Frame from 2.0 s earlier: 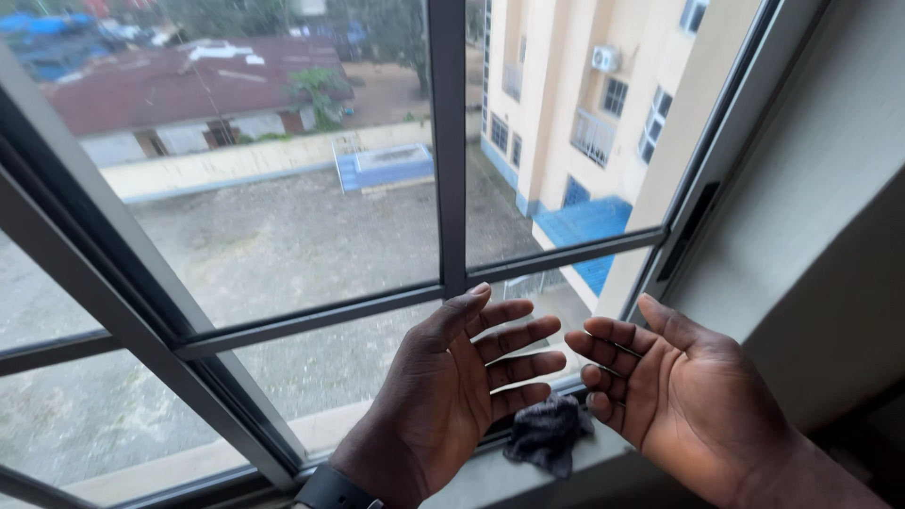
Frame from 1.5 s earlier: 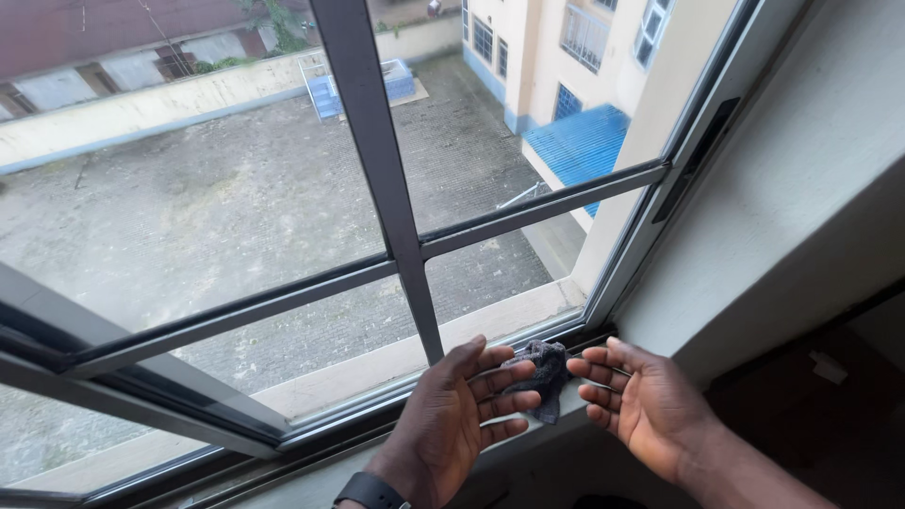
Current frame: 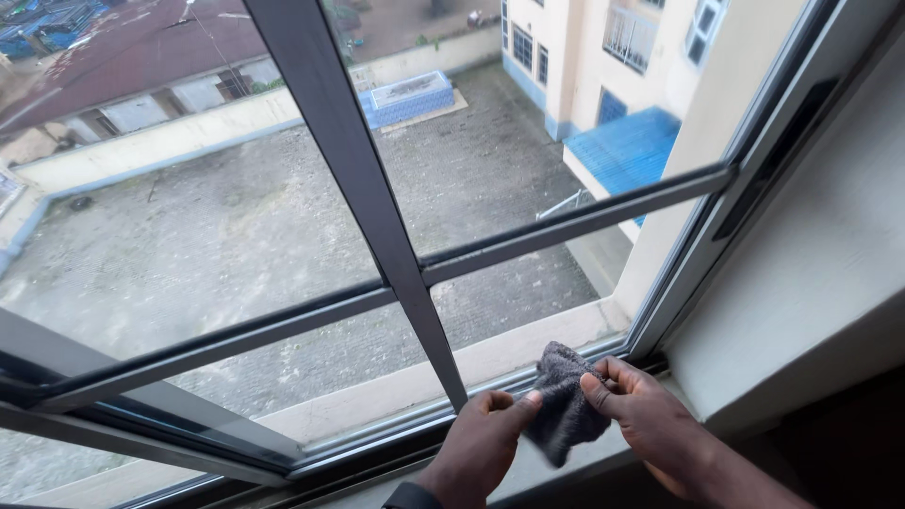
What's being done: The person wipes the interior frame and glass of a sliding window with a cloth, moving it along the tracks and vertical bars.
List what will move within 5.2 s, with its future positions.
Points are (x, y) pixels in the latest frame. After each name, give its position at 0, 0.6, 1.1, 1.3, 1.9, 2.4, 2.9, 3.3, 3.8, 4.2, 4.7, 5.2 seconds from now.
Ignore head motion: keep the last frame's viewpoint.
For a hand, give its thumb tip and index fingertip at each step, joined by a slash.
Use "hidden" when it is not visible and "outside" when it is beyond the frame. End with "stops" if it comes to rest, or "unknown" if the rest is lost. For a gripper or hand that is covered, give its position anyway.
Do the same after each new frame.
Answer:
dark grey cloth: (564, 404) (465, 468) (246, 482) outside outside outside (162, 404) (193, 440) (176, 421) (154, 408) (170, 465) (216, 443)
left hand: (536, 386)/(533, 410) (390, 409)/(431, 410) (135, 486)/(203, 478) outside outside outside outside (82, 497)/(113, 450) (152, 470)/(111, 406) (148, 471)/(115, 395) (146, 464)/(129, 411) (155, 456)/(130, 402)
right hand: (580, 374)/(571, 389) (508, 503)/(481, 452) (259, 370)/(256, 328) (56, 323)/(2, 288) (22, 467)/outside (32, 472)/outside (204, 453)/(137, 424) (235, 417)/(186, 394) (209, 429)/(167, 398) (178, 432)/(132, 416) (175, 445)/(141, 406) (220, 413)/(184, 388)

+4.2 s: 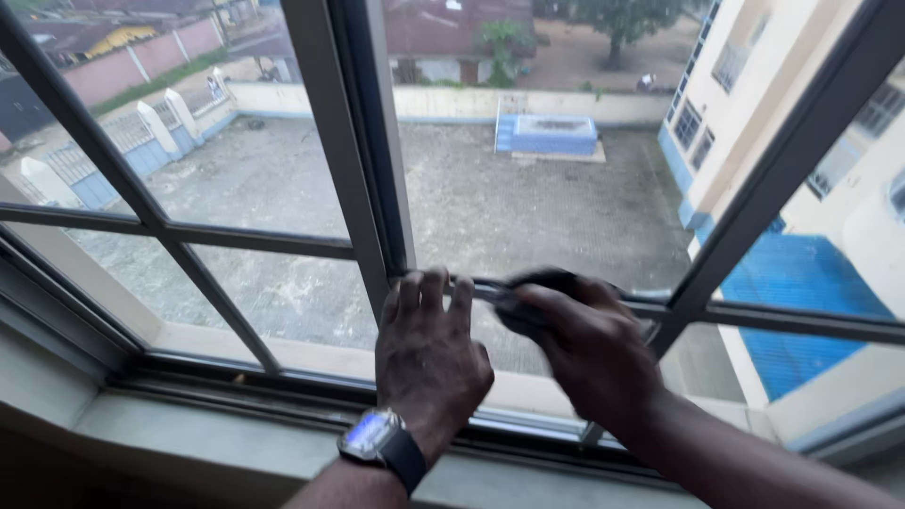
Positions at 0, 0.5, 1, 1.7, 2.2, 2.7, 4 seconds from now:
dark grey cloth: (540, 300) (510, 345) (544, 344) (503, 262) (476, 275) (476, 306) (481, 302)
left hand: (464, 344)/(460, 278) (462, 339)/(462, 295) (471, 336)/(458, 288) (493, 236)/(449, 217) (494, 288)/(478, 275) (465, 312)/(459, 309) (505, 311)/(494, 296)
right hand: (527, 326)/(512, 298) (500, 335)/(489, 295) (536, 328)/(520, 296) (570, 297)/(570, 240) (599, 358)/(594, 329) (595, 318)/(575, 300) (591, 322)/(581, 300)

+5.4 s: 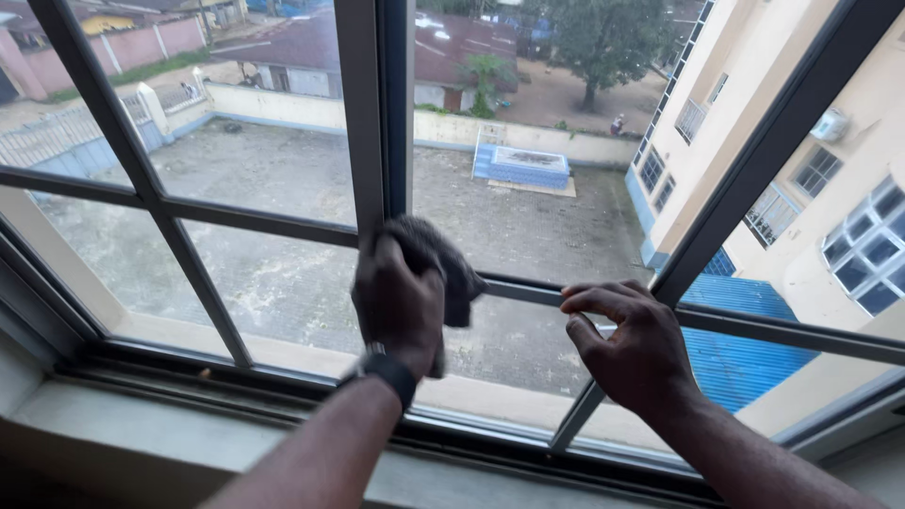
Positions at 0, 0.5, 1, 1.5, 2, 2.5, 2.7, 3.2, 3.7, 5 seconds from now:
dark grey cloth: (436, 271) (438, 241) (459, 249) (504, 245) (428, 281) (411, 275) (457, 241) (460, 234) (507, 296) (487, 125)
left hand: (424, 250)/(405, 224) (436, 230)/(405, 201) (462, 242)/(431, 191) (479, 157)/(502, 164) (389, 157)/(365, 122) (364, 172)/(343, 126) (377, 198)/(358, 149) (409, 244)/(402, 219) (400, 191)/(349, 144) (372, 208)/(368, 188)
right hand: (577, 319)/(572, 308) (578, 319)/(570, 313) (572, 316)/(567, 310) (532, 178)/(544, 161) (413, 165)/(418, 137) (396, 206)/(387, 173) (416, 185)/(412, 165) (444, 217)/(435, 184) (507, 234)/(494, 240) (457, 114)/(428, 54)

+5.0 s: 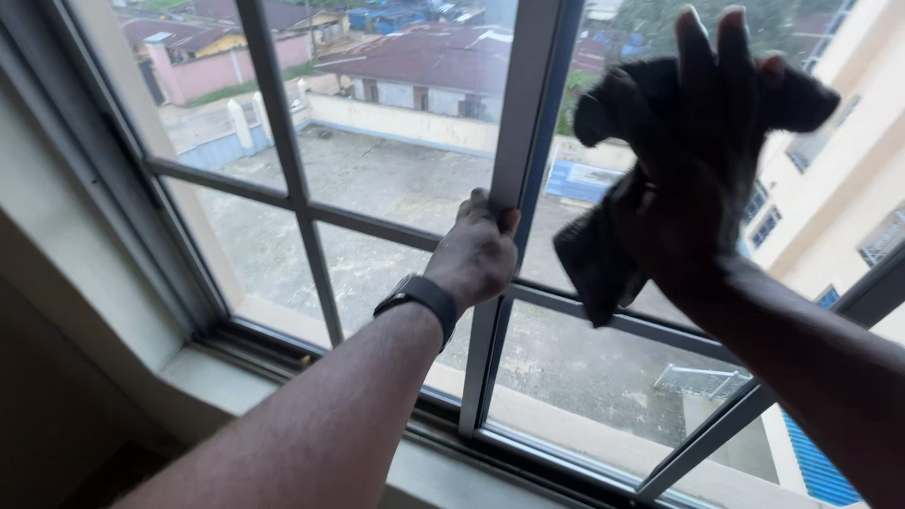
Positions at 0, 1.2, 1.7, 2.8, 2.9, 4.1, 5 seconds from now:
dark grey cloth: (643, 170) (802, 192) (644, 294) (579, 321) (531, 355) (868, 439) outside
left hand: (501, 235)/(495, 217) (498, 244)/(490, 220) (501, 240)/(486, 212) (489, 257)/(506, 225) (484, 259)/(503, 225) (596, 308)/(591, 293) (899, 416)/(899, 366)
right hand: (611, 158)/(595, 105) (767, 181)/(744, 149) (624, 286)/(581, 254) (564, 319)/(537, 293) (520, 322)/(502, 301) outside outside

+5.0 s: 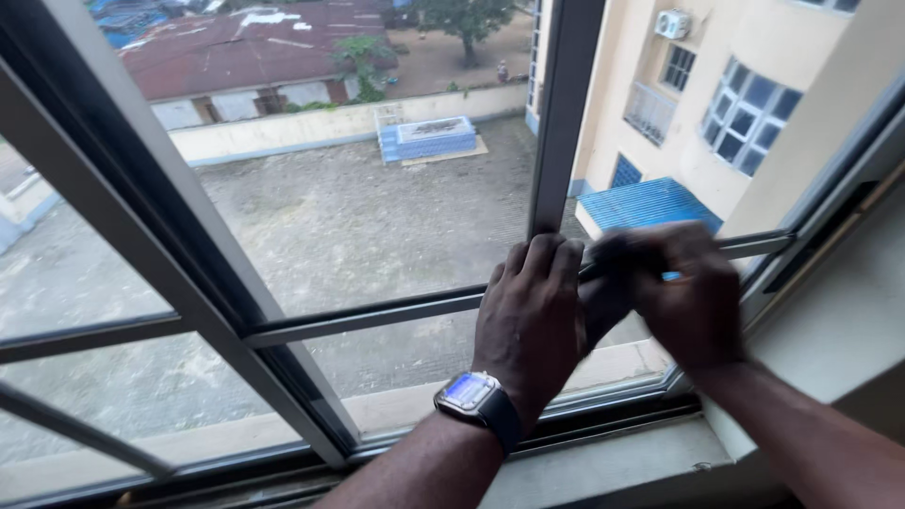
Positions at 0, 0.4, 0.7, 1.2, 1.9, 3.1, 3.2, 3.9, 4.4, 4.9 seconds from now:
dark grey cloth: (611, 283) (638, 251) (747, 242) (663, 243) (637, 241) (633, 123) (642, 172) (818, 158) (650, 202) (675, 145)
left hand: (588, 296)/(577, 251) (602, 231)/(579, 222) (602, 222)/(571, 217) (593, 215)/(560, 208) (601, 152)/(579, 120) (597, 115)/(570, 141) (597, 122)/(573, 148) (585, 126)/(564, 144) (585, 125)/(567, 129) (613, 16)/(600, 27)
right hand: (632, 258)/(638, 239) (644, 247)/(656, 231) (822, 175)/(840, 170) (646, 201)/(673, 168) (622, 189)/(636, 169) (618, 120)/(664, 49) (635, 132)/(667, 46) (874, 29)/(892, 21) (623, 116)/(636, 86) (667, 40)/outside

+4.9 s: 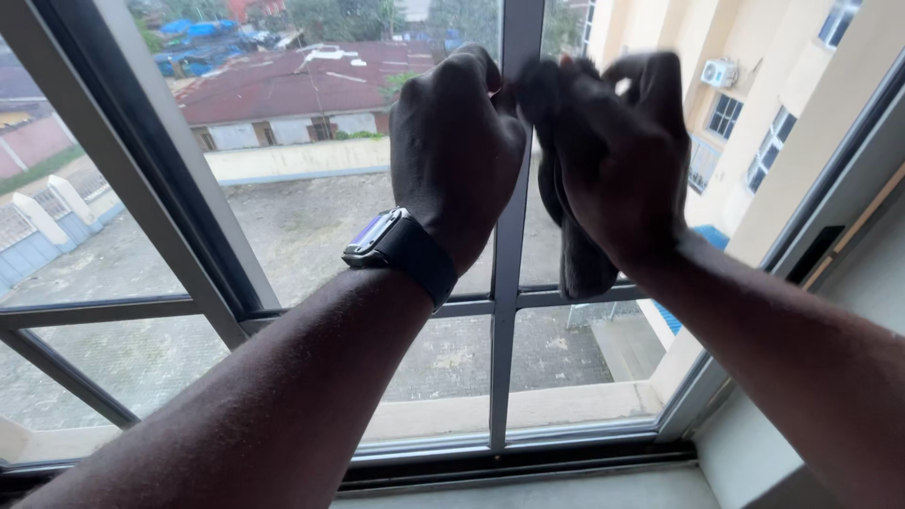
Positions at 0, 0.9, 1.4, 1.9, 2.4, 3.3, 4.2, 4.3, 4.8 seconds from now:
dark grey cloth: (566, 177) (727, 108) (809, 135) (588, 162) (787, 168) (713, 92) (759, 80) (736, 84) (554, 63)
left hand: (513, 75)/(506, 83) (478, 61)/outside (522, 113)/(478, 0) (536, 216)/(512, 93) (541, 263)/(528, 135) (566, 229)/(549, 105) (546, 139)/(540, 0) (533, 136)/(514, 5) (529, 108)/(474, 28)
right hand: (551, 95)/(567, 63) outside outside (565, 164)/(568, 108) (828, 116)/(865, 90) outside outside outside outside

